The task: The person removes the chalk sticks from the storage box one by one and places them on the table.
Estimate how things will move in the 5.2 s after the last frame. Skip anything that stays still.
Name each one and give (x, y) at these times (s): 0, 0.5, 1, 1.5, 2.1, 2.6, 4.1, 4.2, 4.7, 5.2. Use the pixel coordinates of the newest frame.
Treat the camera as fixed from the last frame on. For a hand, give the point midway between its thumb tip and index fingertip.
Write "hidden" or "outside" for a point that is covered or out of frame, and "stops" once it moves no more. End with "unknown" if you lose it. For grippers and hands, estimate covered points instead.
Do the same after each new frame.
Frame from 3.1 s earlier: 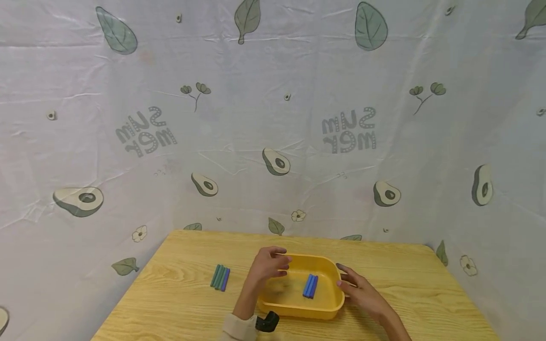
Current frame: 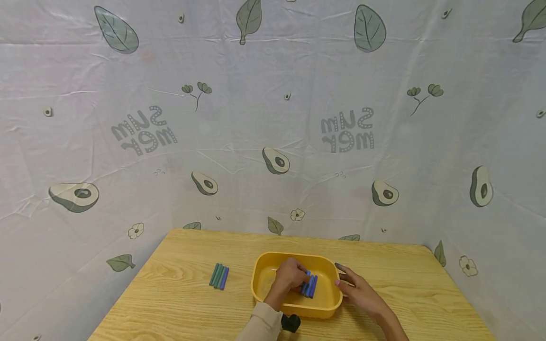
light blue chalk stick: (305, 283) (306, 281) (305, 280) (304, 281) (298, 278) (283, 271) (220, 269) (217, 270) (212, 273) (209, 274)
left hand: (314, 277) (315, 275) (315, 274) (312, 276) (307, 273) (291, 265) (227, 263) (224, 264) (219, 266) (216, 268)

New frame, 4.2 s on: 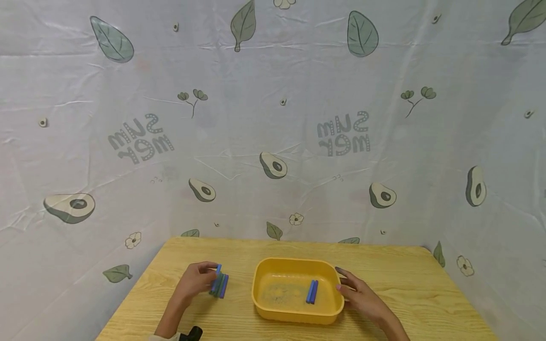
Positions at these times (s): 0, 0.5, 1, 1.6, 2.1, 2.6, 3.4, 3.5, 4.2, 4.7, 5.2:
left hand: (223, 270) (218, 273) (215, 275) (216, 275) (216, 275) (217, 271) (240, 261) (244, 260) (267, 257) (281, 256) (294, 259)

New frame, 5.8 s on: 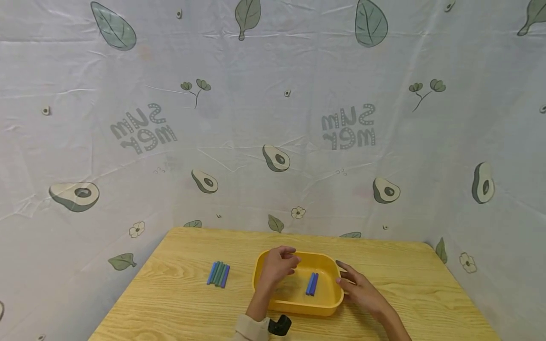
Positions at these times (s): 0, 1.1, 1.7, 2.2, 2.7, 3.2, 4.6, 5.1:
light blue chalk stick: (310, 283) (310, 283) (310, 283) (312, 284) (311, 284) (311, 283) (315, 267) (308, 263)
left hand: (303, 255) (317, 267) (318, 274) (320, 278) (319, 279) (318, 278) (322, 263) (314, 258)

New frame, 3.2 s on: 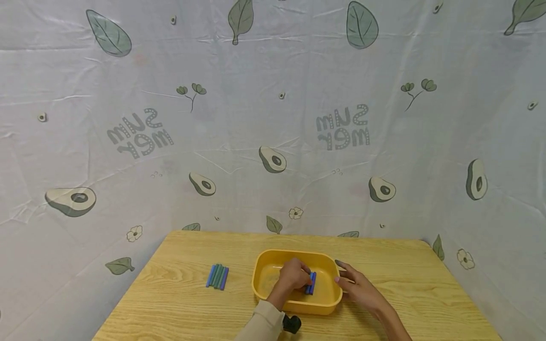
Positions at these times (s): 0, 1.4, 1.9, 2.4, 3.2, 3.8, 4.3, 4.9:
light blue chalk stick: (310, 283) (312, 267) (306, 263) (291, 263) (263, 259) (244, 255) (225, 261) (210, 268)
left hand: (317, 278) (319, 263) (312, 258) (298, 257) (269, 254) (249, 251) (231, 256) (216, 262)

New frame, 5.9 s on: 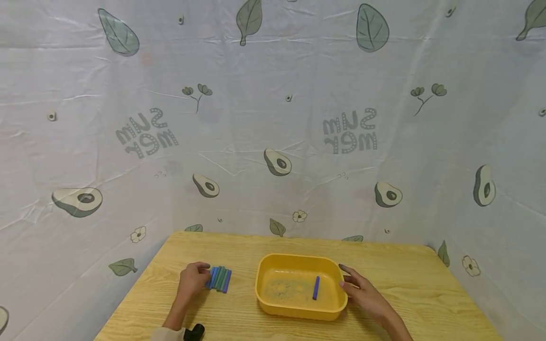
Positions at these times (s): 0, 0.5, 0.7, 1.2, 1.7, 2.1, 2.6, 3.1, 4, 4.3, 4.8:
left hand: (214, 271) (215, 271) (215, 270) (219, 263) (233, 258) (246, 255) (263, 251) (280, 254) (311, 263) (319, 269) (323, 280)

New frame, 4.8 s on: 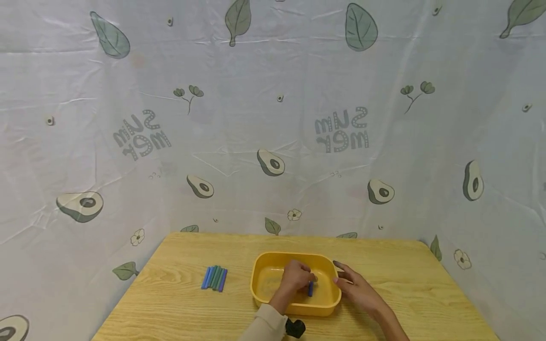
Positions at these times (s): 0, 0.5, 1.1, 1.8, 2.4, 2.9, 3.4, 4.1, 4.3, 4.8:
dark blue chalk stick: (311, 285) (312, 284) (312, 281) (313, 280) (307, 277) (300, 271) (285, 267) (259, 262) (248, 262) (231, 265)
left hand: (316, 278) (321, 282) (319, 276) (320, 275) (316, 271) (308, 266) (292, 261) (266, 258) (255, 257) (237, 260)

